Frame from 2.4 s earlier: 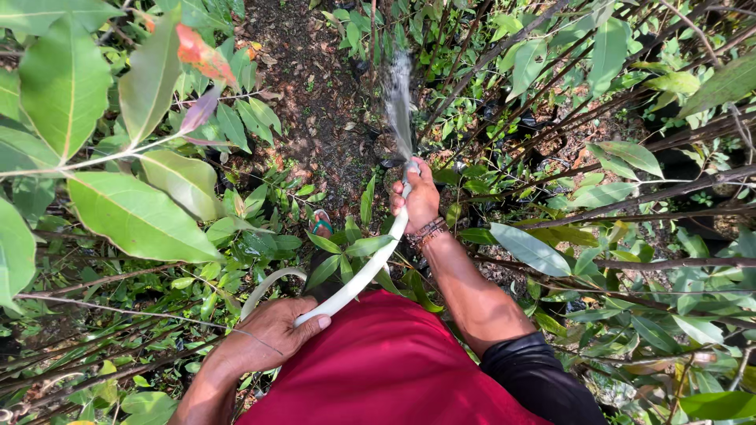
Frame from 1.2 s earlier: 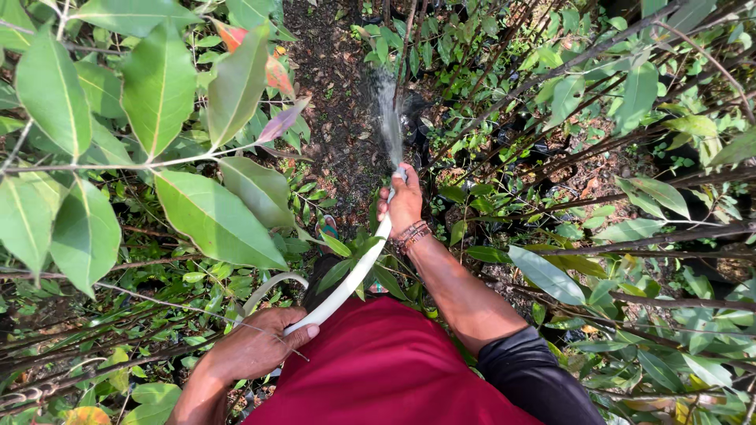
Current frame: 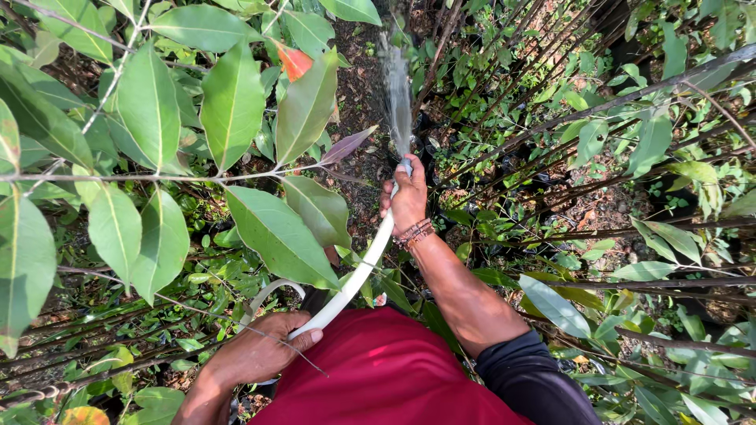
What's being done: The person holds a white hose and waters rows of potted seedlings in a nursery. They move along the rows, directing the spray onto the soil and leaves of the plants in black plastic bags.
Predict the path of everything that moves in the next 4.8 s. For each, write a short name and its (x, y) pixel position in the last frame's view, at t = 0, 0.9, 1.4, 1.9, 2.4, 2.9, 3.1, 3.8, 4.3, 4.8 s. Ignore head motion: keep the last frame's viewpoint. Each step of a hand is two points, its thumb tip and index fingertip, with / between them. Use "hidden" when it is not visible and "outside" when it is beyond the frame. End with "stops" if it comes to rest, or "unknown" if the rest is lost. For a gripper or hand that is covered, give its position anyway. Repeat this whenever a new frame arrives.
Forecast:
white garden hose: (360, 272) (397, 269) (409, 275) (402, 277) (391, 274) (390, 268) (391, 269) (392, 272) (387, 266) (378, 261)
left hand: (321, 332)/(316, 333) (352, 330)/(341, 330) (364, 331)/(350, 332) (359, 330)/(344, 333) (345, 326)/(335, 329) (345, 325)/(338, 323) (346, 326)/(338, 325) (348, 330)/(337, 330) (339, 325)/(330, 325) (331, 318)/(329, 317)
right hand: (400, 169)/(402, 156) (443, 175)/(444, 162) (457, 176)/(458, 163) (454, 186)/(456, 175) (445, 188)/(449, 178) (446, 177)/(451, 166) (446, 176)/(449, 165) stops

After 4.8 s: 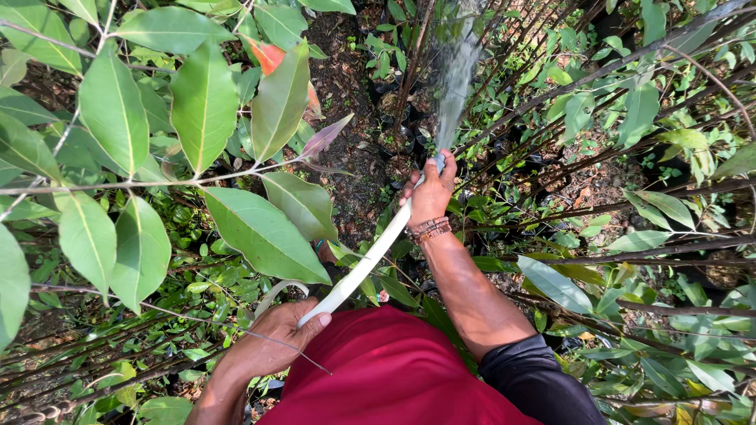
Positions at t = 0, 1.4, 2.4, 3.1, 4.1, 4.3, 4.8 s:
white garden hose: (373, 255) (372, 254) (382, 256) (404, 267) (402, 275) stops
left hand: (329, 316)/(328, 316) (328, 310)/(331, 300) (338, 309)/(336, 308) (359, 314)/(345, 316) (358, 325)/(346, 327) (358, 322)/(350, 323) (363, 318)/(355, 318)
right hand: (432, 159)/(439, 149) (436, 155)/(444, 144) (451, 165)/(458, 157) (478, 186)/(483, 178) (459, 188)/(462, 178) (462, 184)/(464, 175) (464, 201)/(468, 193)

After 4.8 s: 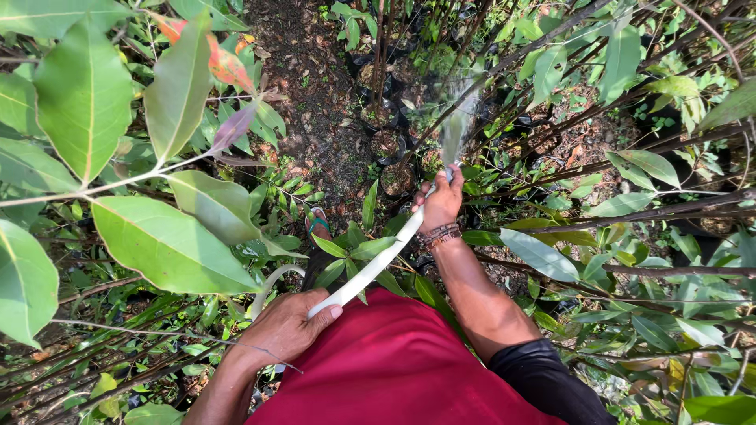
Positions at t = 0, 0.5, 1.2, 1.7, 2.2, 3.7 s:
white garden hose: (384, 259) (387, 259) (379, 254) (365, 221) (329, 155) outside
left hand: (340, 309)/(334, 309) (344, 306)/(336, 308) (345, 313)/(340, 314) (329, 292)/(328, 283) (293, 228)/(300, 225) outside
right hand: (443, 175)/(447, 166) (452, 178)/(457, 171) (413, 161)/(414, 149) (391, 126)/(389, 120) (349, 62)/(354, 53) outside

